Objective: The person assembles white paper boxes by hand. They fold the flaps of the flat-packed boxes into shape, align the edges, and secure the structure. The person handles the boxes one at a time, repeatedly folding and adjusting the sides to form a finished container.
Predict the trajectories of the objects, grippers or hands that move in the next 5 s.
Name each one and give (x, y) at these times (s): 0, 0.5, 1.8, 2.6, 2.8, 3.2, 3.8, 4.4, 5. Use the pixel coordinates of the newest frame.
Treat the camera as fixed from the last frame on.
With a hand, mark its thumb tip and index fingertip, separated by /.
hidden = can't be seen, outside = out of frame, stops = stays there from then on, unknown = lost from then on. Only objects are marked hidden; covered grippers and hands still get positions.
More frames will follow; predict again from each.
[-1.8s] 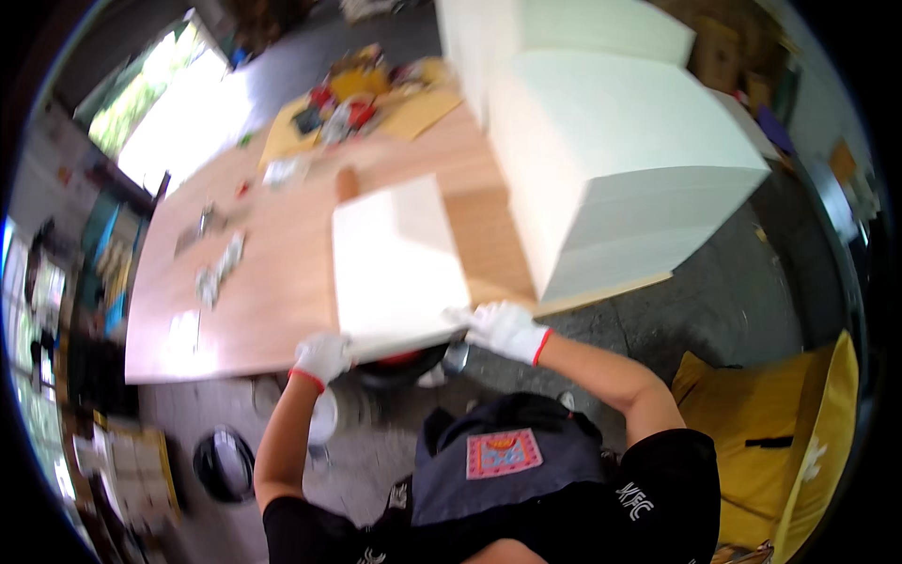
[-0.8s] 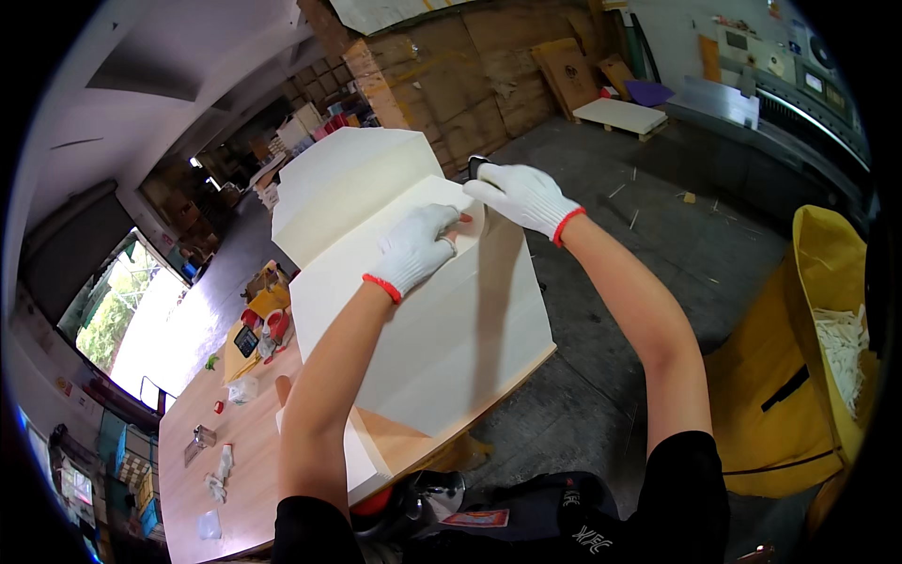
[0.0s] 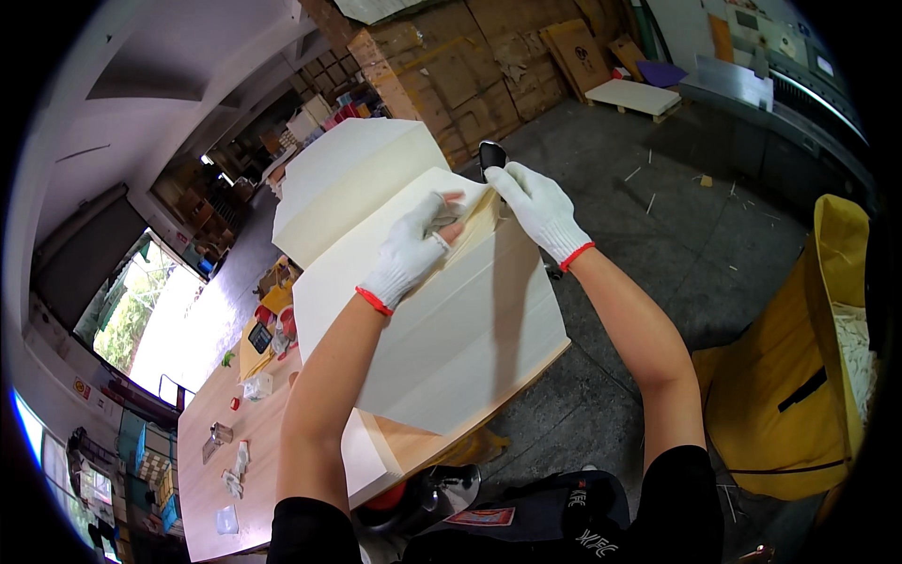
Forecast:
left hand: (461, 230)/(458, 204) (471, 241)/(465, 213) (459, 223)/(466, 211) (462, 231)/(469, 215) (474, 240)/(468, 221) (468, 233)/(468, 214) stops

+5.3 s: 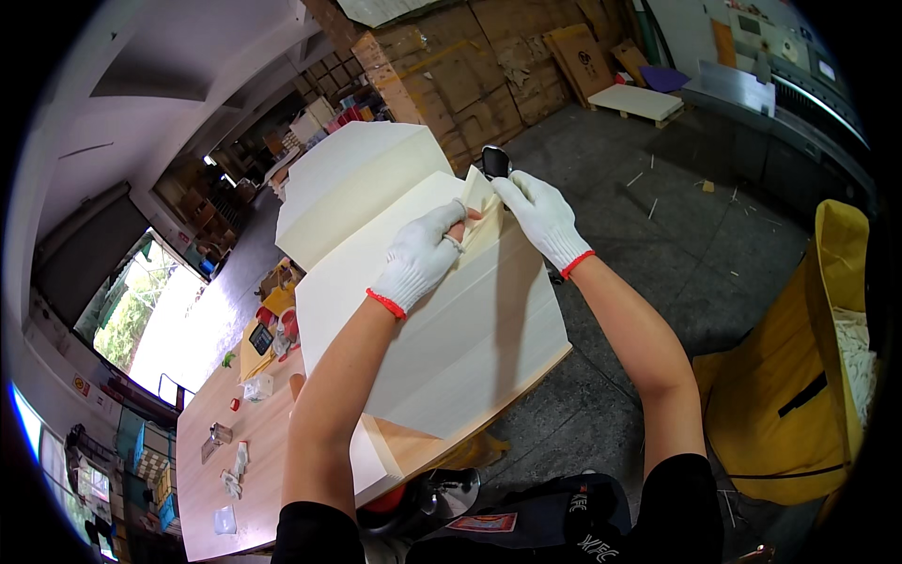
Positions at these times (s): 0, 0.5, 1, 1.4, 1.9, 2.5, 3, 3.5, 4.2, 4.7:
batch of white paper sheets: (386, 254) (387, 253) (389, 254) (389, 251) (293, 232) (237, 355) (283, 389) (334, 420) (342, 437) (343, 440)
left hand: (466, 230)/(471, 216) (465, 229)/(473, 216) (482, 242)/(473, 220) (450, 254)/(457, 214) (240, 208)/(245, 207) (192, 392)/(193, 377) (249, 411)/(210, 392) (310, 479)/(302, 467) (340, 511)/(331, 498) (338, 512)/(329, 507)
right hand: (498, 179)/(517, 205) (500, 179)/(518, 205) (502, 180)/(519, 204) (516, 177)/(528, 181) (343, 384)/(335, 338) (351, 401)/(315, 355) (298, 396)/(286, 372) (350, 420)/(356, 406) (405, 470)/(384, 448) (407, 469)/(389, 461)

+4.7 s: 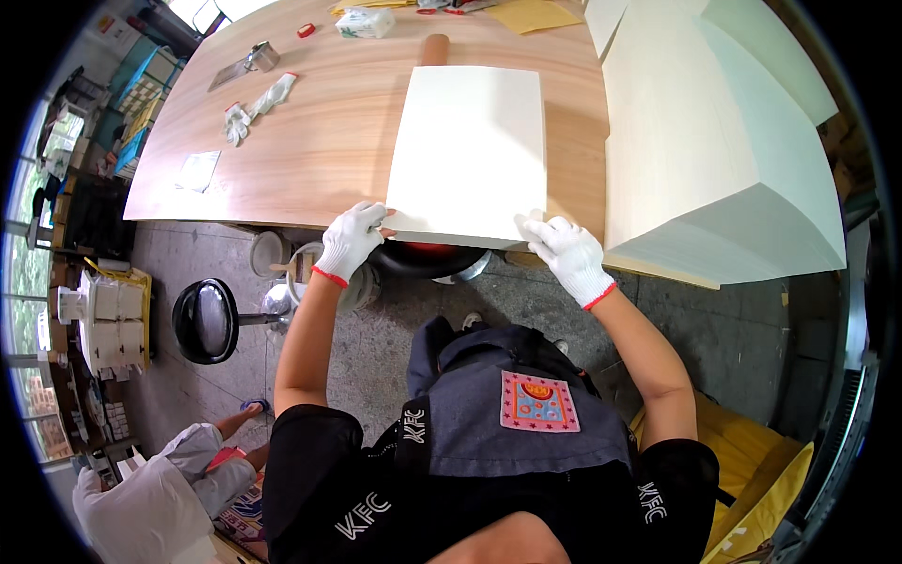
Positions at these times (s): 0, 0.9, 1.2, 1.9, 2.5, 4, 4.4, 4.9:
batch of white paper sheets: (468, 149) (486, 146) (674, 272) stops
batch of white paper sheets: (772, 127) (772, 127) (772, 127) (755, 108) (758, 107) stops
left hand: (390, 233)/(383, 219) (386, 239)/(385, 220) (376, 212)/(388, 178) (810, 182)/(812, 173) (827, 202)/(826, 199) (823, 220)/(829, 203) (827, 219)/(828, 207) (832, 214)/(831, 202)
right hand: (534, 245)/(525, 221) (530, 248)/(528, 238) (548, 270)/(550, 237) (838, 228)/(836, 235) (852, 220)/(831, 223) (853, 226)/(832, 229) stops

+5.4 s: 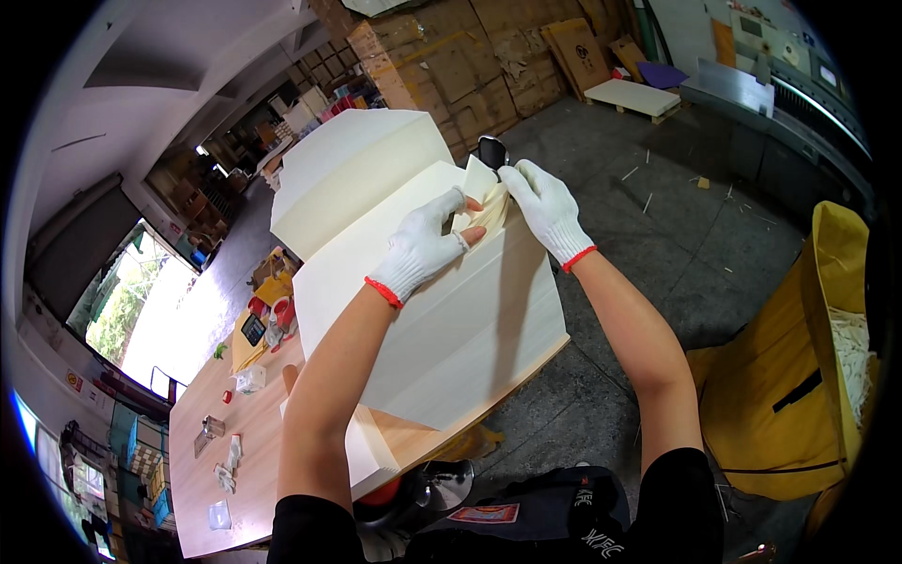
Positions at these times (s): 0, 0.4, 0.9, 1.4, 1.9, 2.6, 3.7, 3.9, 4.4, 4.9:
left hand: (481, 234)/(471, 213) (463, 217)/(473, 204) (470, 219)/(475, 208) (471, 222)/(478, 206) (471, 223)/(477, 211) (475, 221)/(479, 211) (480, 230)/(479, 213) stops

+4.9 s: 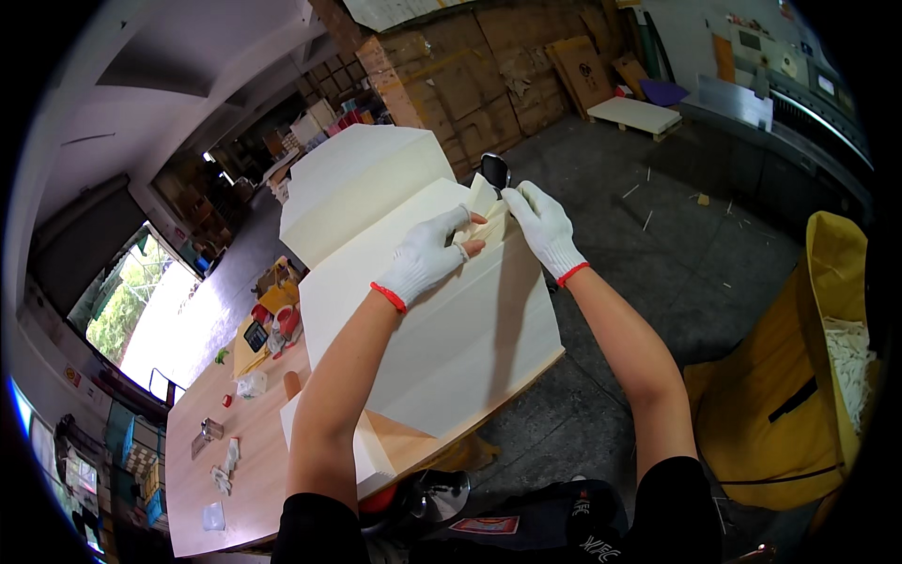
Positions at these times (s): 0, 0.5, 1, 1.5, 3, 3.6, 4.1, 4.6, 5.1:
batch of white paper sheets: (389, 257) (389, 252) (235, 255) (235, 342) (340, 433) (343, 436) (342, 435) (343, 437) (356, 457)
left hand: (479, 246)/(480, 227) (447, 255)/(450, 221) (185, 254)/(188, 242) (184, 385)/(182, 368) (328, 508)/(321, 497) (328, 510)/(323, 506) (327, 510)/(323, 506) (329, 515)/(325, 511) (295, 432)/(292, 414)
right hand: (505, 191)/(517, 209) (468, 264)/(478, 236) (338, 387)/(327, 337) (345, 394)/(322, 346) (378, 456)/(374, 427) (401, 467)/(378, 457) (403, 465)/(381, 459) (405, 470)/(381, 462) (411, 400)/(392, 378)

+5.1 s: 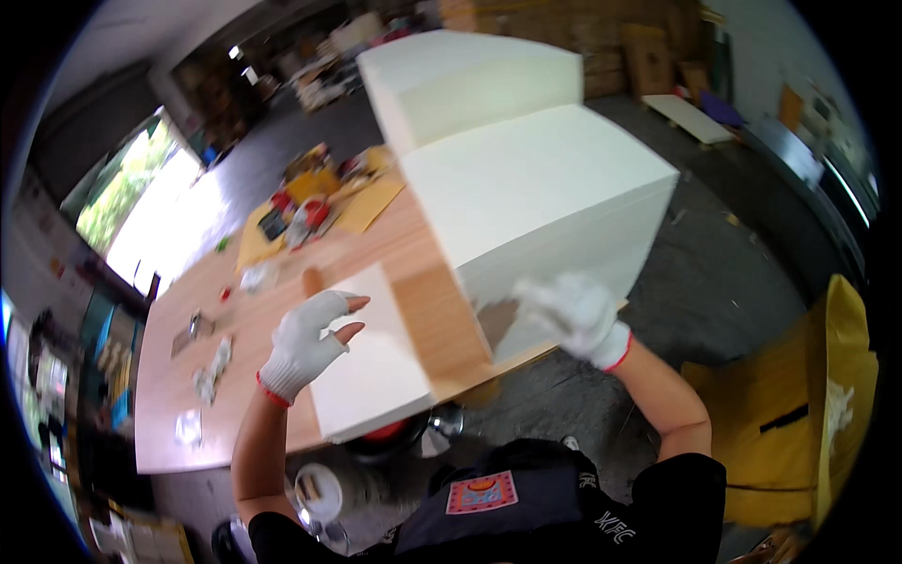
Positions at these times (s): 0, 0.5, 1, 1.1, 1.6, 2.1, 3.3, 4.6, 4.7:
batch of white paper sheets: (528, 176) (515, 157) stops
left hand: (361, 332)/(361, 308) (589, 166)/(592, 154) (612, 155)/(610, 152) (617, 157)/(611, 152) (622, 179)/(615, 152) (624, 170)/(617, 155) (626, 163)/(622, 147) (628, 180)/(618, 156) (627, 175)/(621, 155)
right hand: (536, 311)/(527, 281) (652, 159)/(665, 158) (656, 131)/(651, 156) (657, 131)/(653, 158) (661, 132)/(653, 157) (659, 133)/(655, 160) stops

